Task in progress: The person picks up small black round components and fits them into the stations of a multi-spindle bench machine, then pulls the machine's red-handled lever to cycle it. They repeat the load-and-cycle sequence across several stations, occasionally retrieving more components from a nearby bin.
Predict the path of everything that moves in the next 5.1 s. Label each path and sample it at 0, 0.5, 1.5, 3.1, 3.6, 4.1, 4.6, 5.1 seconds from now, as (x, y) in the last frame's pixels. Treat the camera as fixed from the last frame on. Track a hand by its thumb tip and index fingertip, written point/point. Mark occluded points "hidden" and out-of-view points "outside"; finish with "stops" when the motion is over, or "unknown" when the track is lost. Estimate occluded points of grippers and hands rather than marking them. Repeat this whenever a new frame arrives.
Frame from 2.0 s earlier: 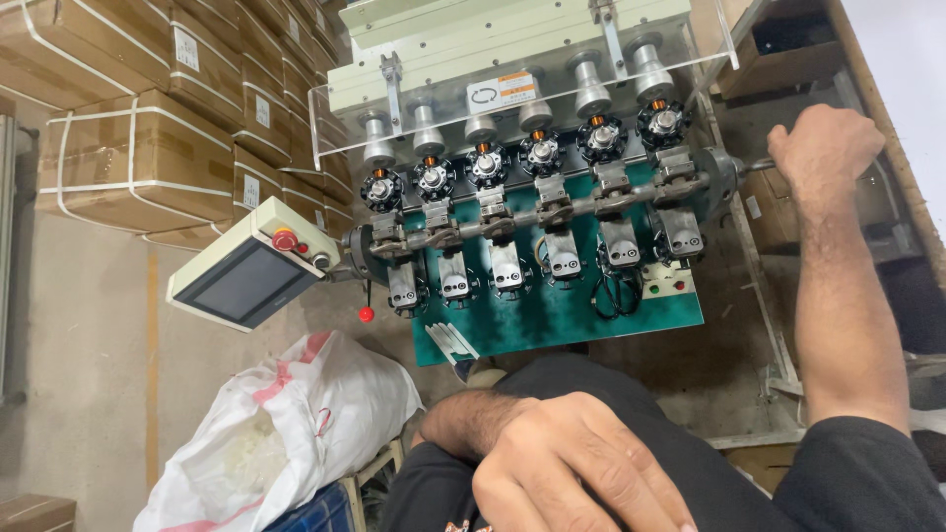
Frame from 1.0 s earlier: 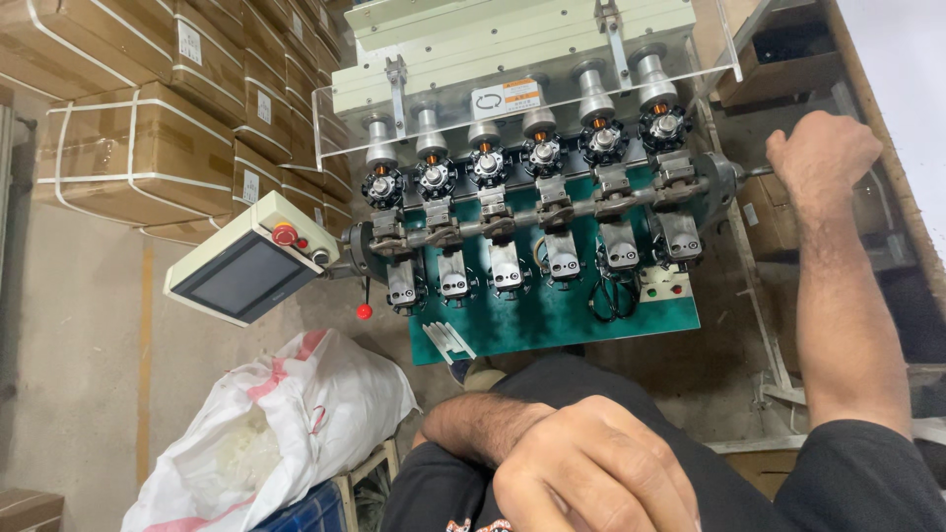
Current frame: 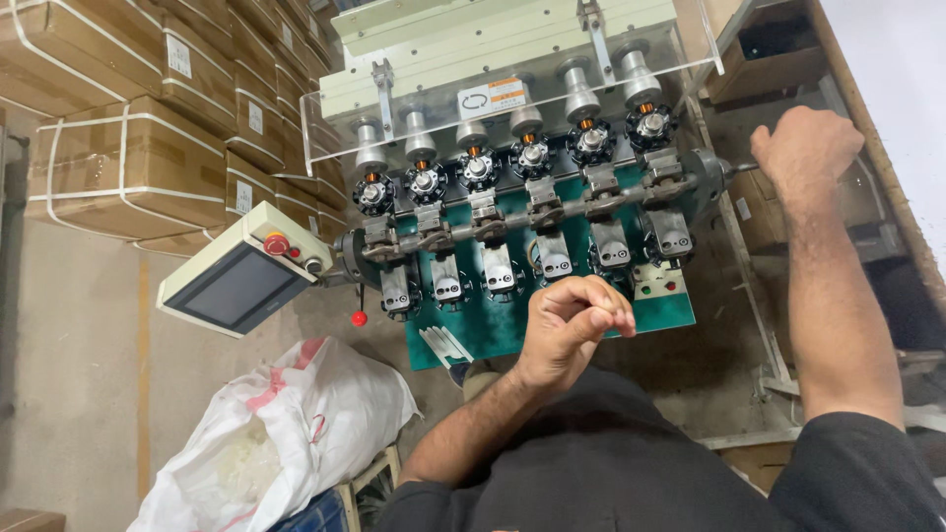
left hand: (606, 315)/(608, 312) (596, 313)/(604, 318) (628, 523)/outside (343, 282)/(334, 282) (350, 283)/(346, 285) (357, 283)/(355, 286) stops

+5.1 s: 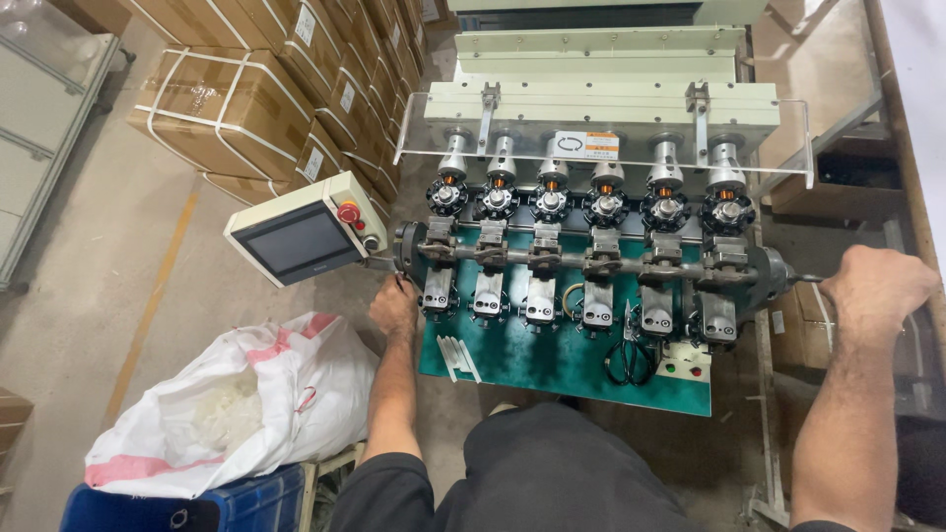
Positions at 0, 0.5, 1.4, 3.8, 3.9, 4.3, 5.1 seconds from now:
long lever with red knob: (881, 285) (881, 284) (881, 283) hidden (853, 293) (891, 299) (891, 299)
roll of masking tape: (576, 300) (576, 300) (576, 300) (576, 300) (576, 300) (576, 300) (503, 372)
left hand: (403, 278)/(397, 281) (402, 278)/(397, 280) (402, 279)/(397, 281) (462, 414)/(470, 421) (464, 413)/(472, 418) (473, 391)/(478, 391) (493, 356)/(506, 362)

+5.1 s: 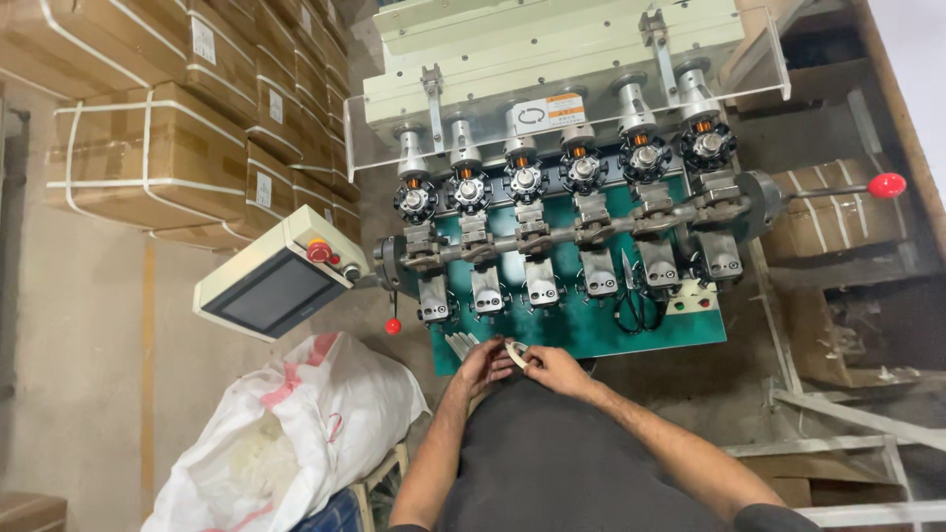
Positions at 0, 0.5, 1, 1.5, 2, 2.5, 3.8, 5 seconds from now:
roll of masking tape: (516, 355) (527, 401) (515, 398) (518, 389) (517, 403) (512, 397) (529, 402) (532, 386)
left hand: (501, 337)/(514, 338) (527, 382)/(524, 384) (503, 334)/(484, 329) (526, 384)/(519, 386) (496, 330)/(483, 326) (513, 390)/(510, 388) (521, 376)/(515, 370) (538, 385)/(529, 384)
right hand: (527, 370)/(527, 363) (519, 388)/(522, 386) (519, 370)/(515, 372) (518, 387)/(517, 369) (518, 371)/(515, 371) (514, 402)/(505, 381) (532, 386)/(522, 376) (535, 384)/(537, 372)

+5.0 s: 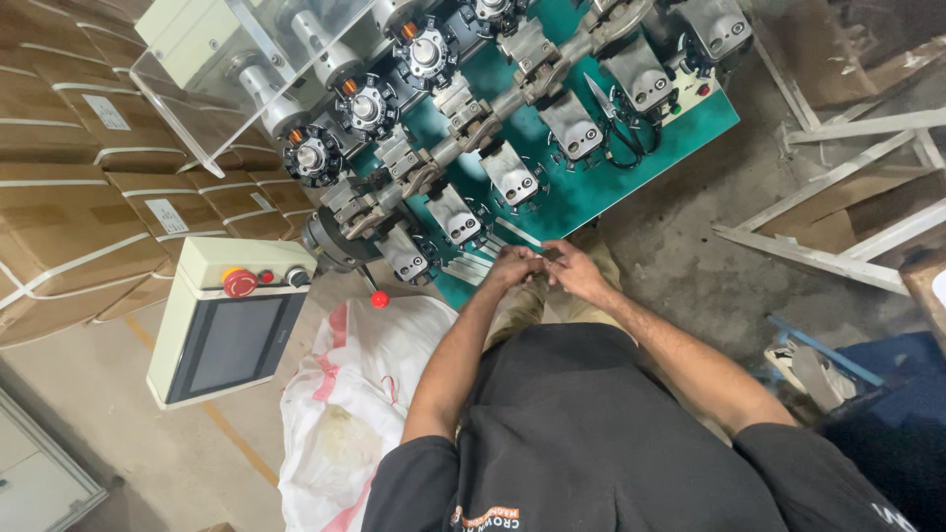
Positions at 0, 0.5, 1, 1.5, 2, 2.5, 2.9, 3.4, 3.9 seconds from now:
short lever with red ball knob: (378, 299) (378, 299) (378, 299) (378, 299) (378, 299) (378, 299) (344, 283) stops
roll of masking tape: (544, 266) (555, 279) (545, 272) (546, 281) (595, 236) (543, 180) stops
left hand: (549, 261)/(541, 264) (506, 224)/(490, 230) (549, 264)/(540, 270) (500, 221)/(495, 218) (428, 266)/(425, 275) (346, 294)/(366, 278) (320, 236)/(332, 239) (319, 244)/(334, 249) (320, 246)/(333, 255)
right hand: (546, 263)/(542, 250) (542, 244)/(541, 247) (546, 268)/(540, 252) (532, 249)/(535, 254) (595, 241)/(589, 215) outside outside outside outside

